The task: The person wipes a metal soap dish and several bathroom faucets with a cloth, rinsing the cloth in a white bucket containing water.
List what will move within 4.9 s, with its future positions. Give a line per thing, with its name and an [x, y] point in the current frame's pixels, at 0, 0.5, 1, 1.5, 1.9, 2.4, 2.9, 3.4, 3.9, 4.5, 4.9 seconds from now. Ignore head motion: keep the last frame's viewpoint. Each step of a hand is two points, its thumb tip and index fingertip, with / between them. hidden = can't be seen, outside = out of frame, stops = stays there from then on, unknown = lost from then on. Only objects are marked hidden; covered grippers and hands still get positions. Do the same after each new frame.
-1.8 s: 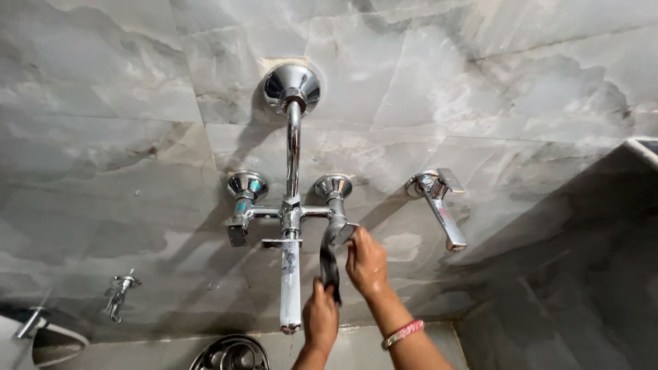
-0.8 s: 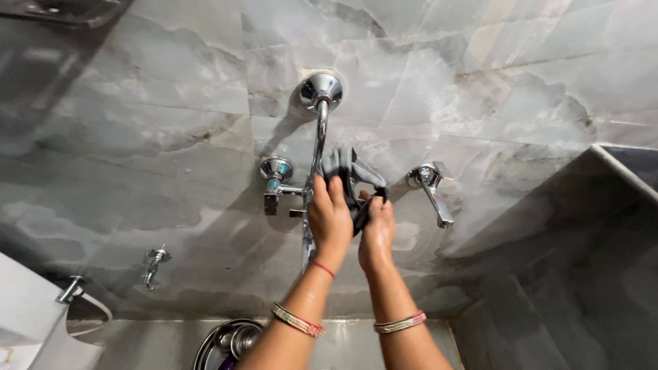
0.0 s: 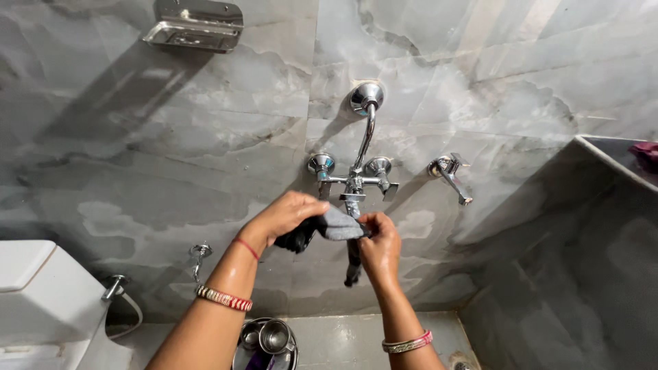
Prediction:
gray and black cloth: [334, 226] [329, 256] [400, 219] [380, 180] [370, 186] [369, 188] [367, 193] [370, 192] [376, 203] [399, 166] [400, 187]
left hand: [326, 208]/[321, 223] [325, 225]/[329, 229] [431, 204]/[425, 202] [371, 155]/[360, 146] [368, 175]/[345, 170] [360, 175]/[347, 167] [362, 176]/[350, 169] [363, 176]/[348, 167] [365, 178]/[350, 170] [363, 170]/[352, 171] [368, 186]/[351, 162]
right hand: [360, 230]/[363, 219] [354, 246]/[345, 234] [410, 228]/[432, 210] [381, 157]/[376, 149] [375, 171]/[375, 172] [369, 171]/[381, 172] [369, 179]/[362, 180] [367, 172]/[363, 182] [378, 188]/[369, 189] [418, 160]/[411, 161] [407, 186]/[423, 168]

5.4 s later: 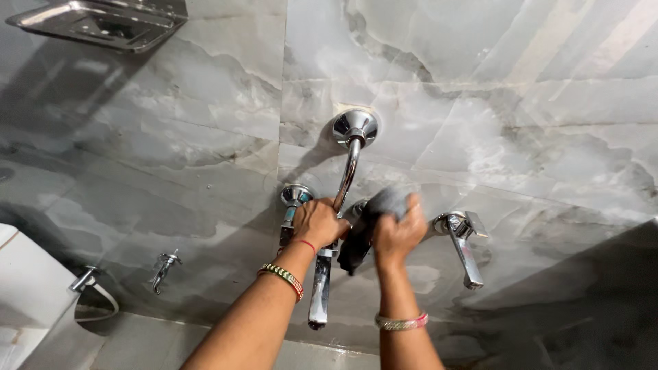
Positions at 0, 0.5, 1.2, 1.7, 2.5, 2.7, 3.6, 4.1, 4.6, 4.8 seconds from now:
gray and black cloth: [372, 218] [331, 180] [248, 179] [269, 210] [304, 225] [304, 228] [304, 224] [295, 208] [295, 246] [286, 261]
left hand: [344, 220]/[335, 215] [335, 222]/[325, 203] [238, 187]/[230, 160] [260, 195]/[279, 203] [284, 230]/[283, 214] [272, 246]/[269, 229] [272, 232]/[280, 210] [273, 188]/[281, 177] [311, 192]/[320, 183] [303, 200]/[311, 200]
right hand: [394, 211]/[401, 200] [334, 180]/[361, 154] [297, 170]/[310, 149] [321, 231]/[313, 229] [301, 257]/[314, 252] [305, 242]/[325, 233] [293, 266]/[302, 265] [298, 249]/[294, 249] [297, 268]/[289, 273] [275, 284]/[276, 284]

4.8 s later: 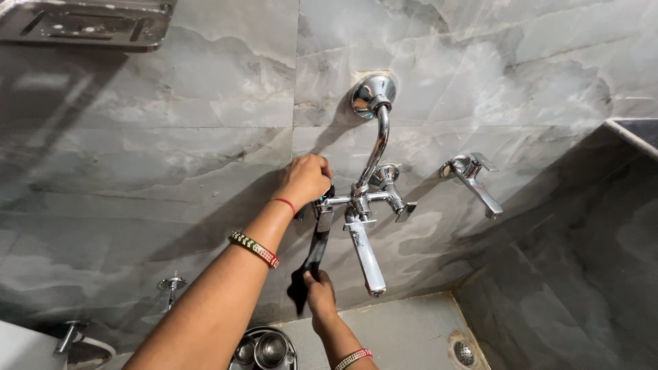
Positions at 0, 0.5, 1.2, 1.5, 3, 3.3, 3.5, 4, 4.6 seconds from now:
gray and black cloth: [317, 245] [310, 206] [306, 289] [324, 327] [345, 243] [345, 250] [342, 250] [346, 257] [352, 279]
left hand: [322, 180]/[329, 178] [319, 176]/[313, 166] [305, 287]/[308, 282] [316, 297]/[303, 290] [326, 231]/[321, 233] [325, 240]/[323, 240] [319, 231]/[318, 226] [329, 255]/[333, 255] [333, 276]/[336, 278]
right hand: [308, 269]/[306, 270] [320, 218]/[325, 209] [299, 293]/[306, 283] [317, 304]/[325, 299] [362, 234]/[356, 236] [354, 235]/[358, 226] [355, 247]/[355, 238] [352, 252]/[348, 255] [365, 285]/[364, 293]

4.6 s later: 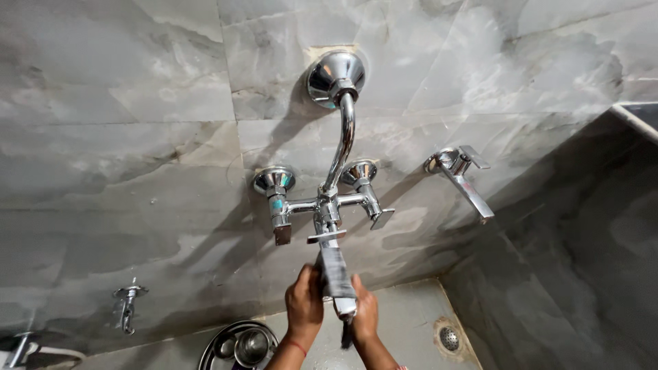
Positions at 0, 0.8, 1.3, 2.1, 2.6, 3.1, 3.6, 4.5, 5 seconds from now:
gray and black cloth: [334, 277] [331, 265] [329, 251] [329, 259] [322, 266] [330, 283] [348, 278] [329, 321] [321, 323]
left hand: [312, 276]/[315, 278] [310, 282]/[313, 282] [308, 256]/[312, 257] [306, 256]/[311, 253] [301, 304]/[304, 296] [310, 325]/[312, 314] [316, 289]/[312, 290] [263, 350]/[265, 339] [249, 341]/[252, 334]
right hand: [348, 284]/[347, 291] [352, 236]/[349, 255] [345, 234]/[343, 249] [344, 240]/[340, 244] [342, 232]/[333, 241] [349, 241]/[346, 258] [382, 256]/[378, 272] [377, 302]/[374, 290] [354, 296]/[348, 292]

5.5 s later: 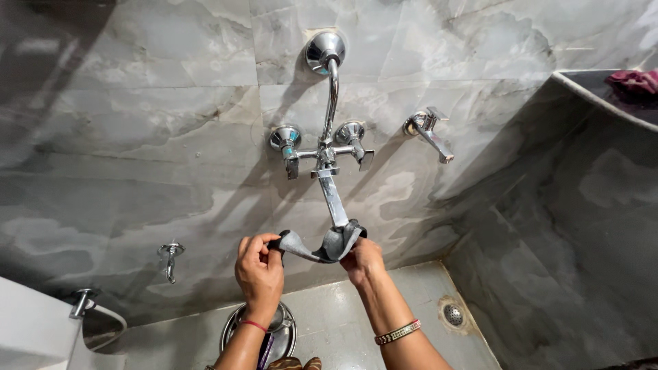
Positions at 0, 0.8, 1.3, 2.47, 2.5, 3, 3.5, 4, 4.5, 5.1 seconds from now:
gray and black cloth: [324, 247] [358, 226] [426, 158] [422, 153] [420, 153] [413, 160] [410, 168] [409, 174] [414, 179] [419, 182]
chrome tap lever: [437, 114] [437, 114] [437, 114] [437, 114] [437, 114] [438, 110] [449, 100] stops
left hand: [274, 248]/[276, 238] [311, 227]/[308, 222] [418, 163]/[411, 163] [391, 138]/[391, 150] [390, 138]/[389, 151] [394, 144]/[391, 158] [400, 145]/[393, 161] [399, 150]/[396, 170] [402, 163]/[404, 180] [407, 157]/[405, 172]
right hand: [350, 231]/[346, 232] [413, 228]/[416, 221] [449, 102]/[453, 89] [462, 144]/[457, 141] [460, 146]/[456, 138] [424, 122]/[427, 119] [419, 166]/[413, 184] [413, 184]/[406, 185] [426, 190]/[418, 201] [428, 189]/[423, 204]

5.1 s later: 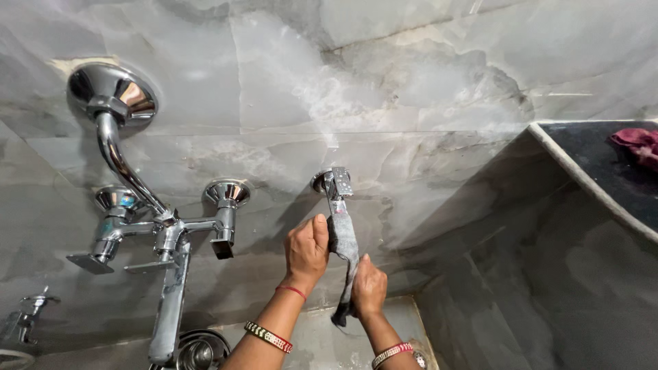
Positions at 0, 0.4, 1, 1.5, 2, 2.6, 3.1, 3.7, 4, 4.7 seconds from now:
gray and black cloth: [345, 245] [331, 222] [331, 220] [330, 225] [331, 223] [335, 239] [333, 241] [330, 241] [341, 251] [343, 289]
left hand: [319, 220]/[320, 234] [302, 221]/[305, 236] [308, 203]/[311, 219] [306, 234]/[303, 227] [299, 243]/[301, 245] [304, 252]/[310, 263] [297, 261]/[297, 274] [296, 260]/[298, 266] [310, 239]/[311, 245] [271, 368]/[255, 348]
right hand: [362, 249]/[358, 263] [355, 212]/[348, 227] [349, 232]/[348, 228] [352, 208]/[348, 223] [357, 193]/[353, 207] [361, 212]/[356, 230] [361, 198]/[354, 209] [364, 202]/[359, 215] [372, 253]/[368, 255] [380, 247]/[370, 235]

